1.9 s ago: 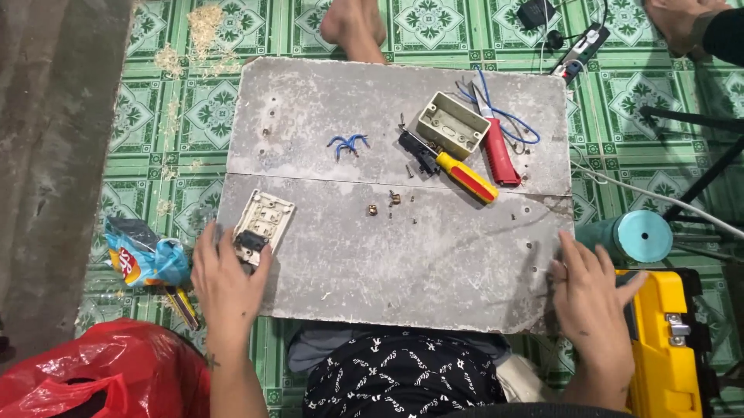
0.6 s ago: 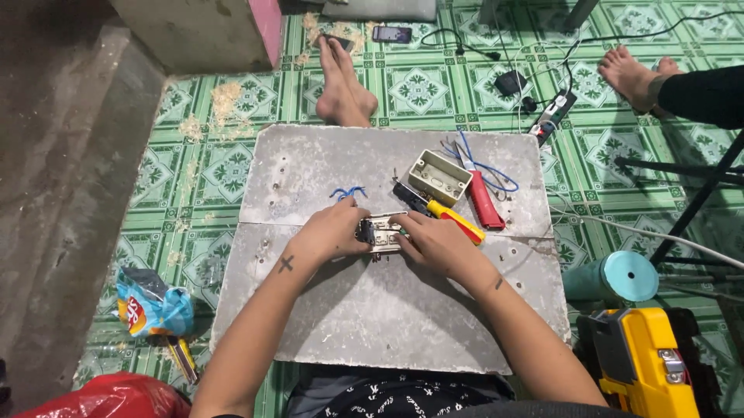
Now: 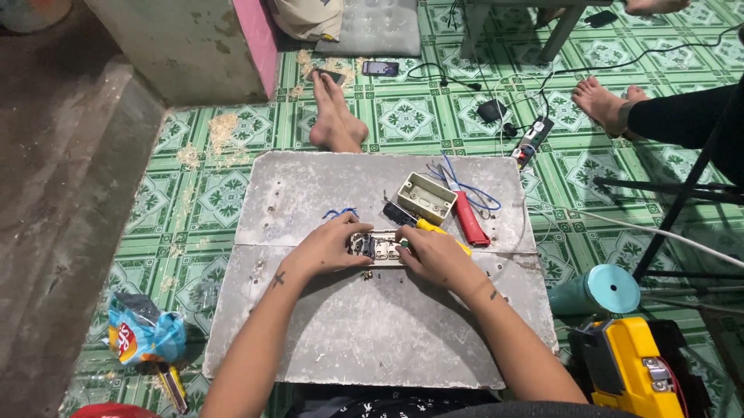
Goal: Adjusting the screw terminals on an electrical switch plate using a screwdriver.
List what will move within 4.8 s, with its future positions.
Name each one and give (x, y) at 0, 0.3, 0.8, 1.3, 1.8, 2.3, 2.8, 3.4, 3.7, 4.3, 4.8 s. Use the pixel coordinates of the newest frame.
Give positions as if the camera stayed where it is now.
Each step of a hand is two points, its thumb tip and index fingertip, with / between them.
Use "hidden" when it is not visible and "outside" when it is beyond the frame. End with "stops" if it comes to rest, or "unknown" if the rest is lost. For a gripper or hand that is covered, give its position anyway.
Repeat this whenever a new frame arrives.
yellow and red screwdriver: (432, 229) (432, 229) (432, 229) (432, 229) (432, 229) (432, 229) (432, 229) (432, 229) (427, 227) (419, 223) (430, 231)
small green screwdriver: (403, 243) (409, 242) (407, 243) (405, 249) (404, 250) (405, 250) (399, 248) (401, 246) (416, 234) (409, 240) (414, 250)
right hand: (402, 254)/(404, 240) (406, 251)/(407, 238) (404, 253)/(405, 239) (401, 257)/(403, 247) (400, 258)/(400, 248) (402, 257)/(400, 246) (398, 260)/(398, 248) (397, 252)/(390, 236) (411, 237)/(411, 223) (417, 237)/(422, 232) (431, 242)/(444, 239)

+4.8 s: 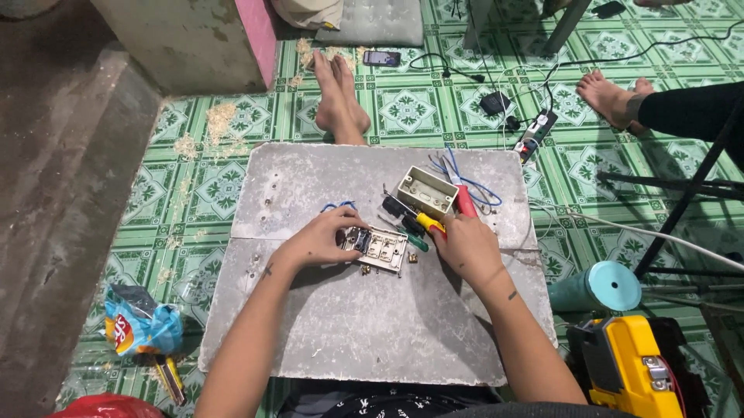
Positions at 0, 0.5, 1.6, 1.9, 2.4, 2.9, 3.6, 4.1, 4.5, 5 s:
yellow and red screwdriver: (431, 224) (436, 231) (386, 196) (359, 208) (355, 208) stops
left hand: (358, 256)/(365, 227) (361, 256)/(367, 227) (365, 241)/(371, 221) (375, 249)/(374, 235) (376, 249)/(365, 243) (372, 251)/(372, 244) (376, 248)/(367, 249) (370, 247)/(369, 247) (371, 249)/(366, 246) (372, 249)/(364, 242)
right hand: (433, 233)/(446, 230) (436, 241)/(447, 229) (382, 208)/(371, 173) (363, 221)/(357, 196) (356, 223)/(357, 206) (355, 224)/(351, 205) (362, 217)/(338, 191) (354, 210)/(335, 199) (352, 211)/(339, 194) (354, 205)/(341, 186)

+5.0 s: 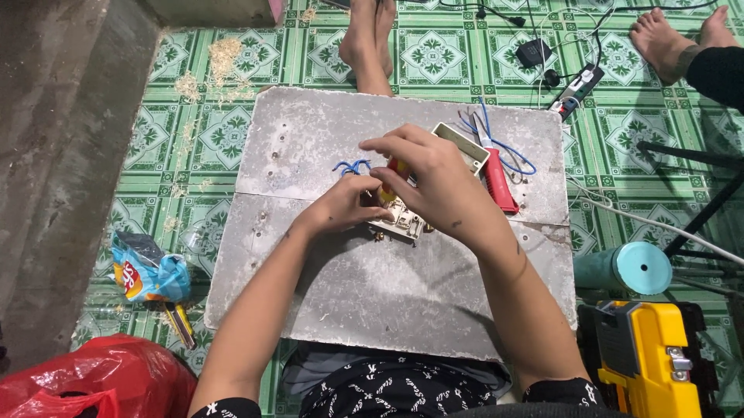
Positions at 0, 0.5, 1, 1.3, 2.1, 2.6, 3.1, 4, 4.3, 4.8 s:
right hand: (376, 169)/(363, 147) (379, 170)/(366, 126) (372, 181)/(356, 146) (388, 172)/(365, 145) (380, 174)/(360, 148) (375, 170)/(357, 145) (374, 172)/(356, 144) (373, 170)/(357, 140) stops

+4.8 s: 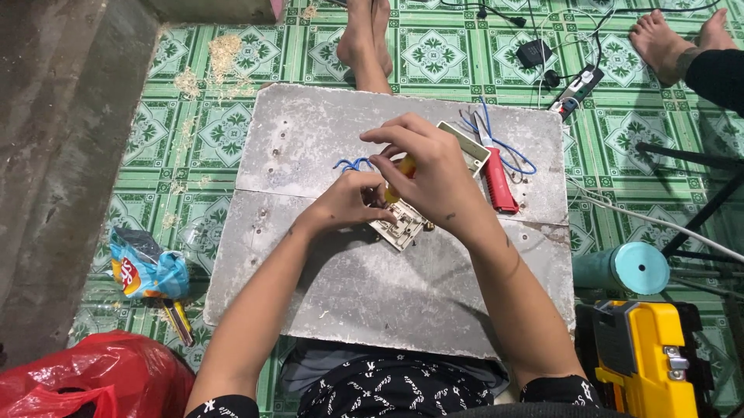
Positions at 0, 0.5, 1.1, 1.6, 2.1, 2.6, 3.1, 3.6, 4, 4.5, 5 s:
cream switch plate: (394, 222) (389, 227) (390, 221) (390, 217) (391, 222) (391, 222) (391, 222) (391, 222) (391, 222) (391, 222) (380, 212)
black switch module: hidden hidden (379, 204) (376, 204) (372, 185) (381, 193) (389, 208) hidden hidden hidden hidden
yellow and red screwdriver: (401, 174) (399, 179) (430, 169) (433, 170) (426, 197) (420, 206) (433, 210) stops
left hand: (393, 219)/(381, 207) (397, 220)/(385, 210) (377, 215)/(394, 192) (375, 224)/(387, 194) (376, 198)/(380, 181) (375, 179)/(384, 190) (393, 203)/(396, 203) (395, 212)/(398, 205) (394, 211)/(399, 204) (388, 201)/(394, 194) (375, 177)/(377, 175)
right hand: (375, 156)/(365, 136) (375, 155)/(366, 139) (420, 126)/(405, 128) (431, 134)/(428, 127) (433, 210)/(430, 188) (428, 226)/(423, 197) (403, 214)/(399, 199) (407, 212)/(404, 207) (405, 215)/(406, 212) (417, 214)/(416, 208) (396, 238)/(394, 231)

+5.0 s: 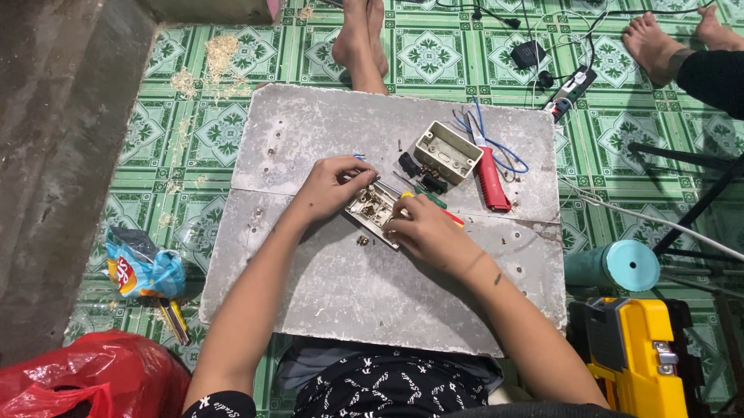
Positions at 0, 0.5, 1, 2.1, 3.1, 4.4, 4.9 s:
cream switch plate: (375, 211) (376, 209) (379, 217) (398, 204) (387, 236) (375, 259) (384, 265)
left hand: (372, 176)/(374, 174) (375, 181)/(377, 179) (372, 183)/(374, 183) (367, 189)/(366, 176) (367, 191)/(368, 176) (365, 184)/(365, 173) (359, 171)/(358, 170)
right hand: (393, 237)/(390, 230) (394, 234)/(390, 234) (394, 232)/(397, 225) (415, 218)/(421, 211) (411, 231)/(411, 229) (399, 284)/(401, 278) (399, 281)/(408, 276)

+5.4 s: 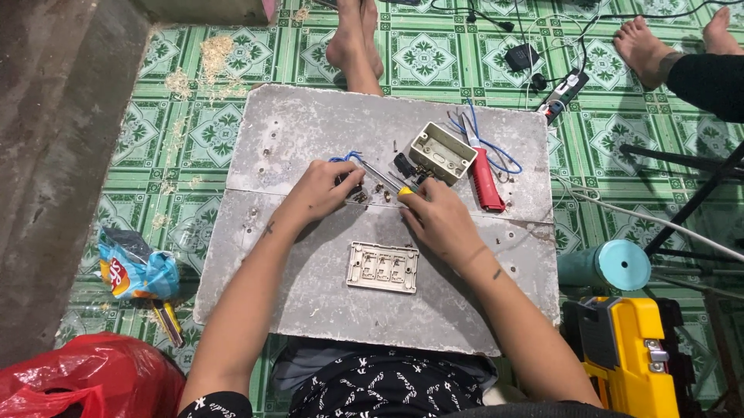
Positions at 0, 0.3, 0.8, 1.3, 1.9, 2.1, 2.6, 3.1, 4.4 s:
black switch module: (348, 183) (356, 191) (364, 194) (377, 193) (380, 189) (380, 187) (382, 187) (385, 198) (386, 194)
small brass terminal: (387, 196) (391, 197) (397, 197) (411, 190) (409, 192) (409, 194) (412, 190) (408, 194) (395, 193)
left hand: (358, 169)/(356, 186) (357, 159)/(365, 190) (364, 178)/(374, 187) (375, 189)/(383, 179) (379, 206)/(387, 173) (376, 200)/(386, 169) (376, 197)/(390, 167) (375, 194)/(392, 183) (379, 176)/(385, 200)
right hand: (403, 209)/(403, 199) (386, 203)/(389, 193) (400, 204)/(397, 196) (412, 198)/(404, 180) (413, 200)/(412, 186) (413, 200)/(414, 188) (421, 195)/(418, 183) (417, 194)/(412, 187) (397, 200)/(395, 198)

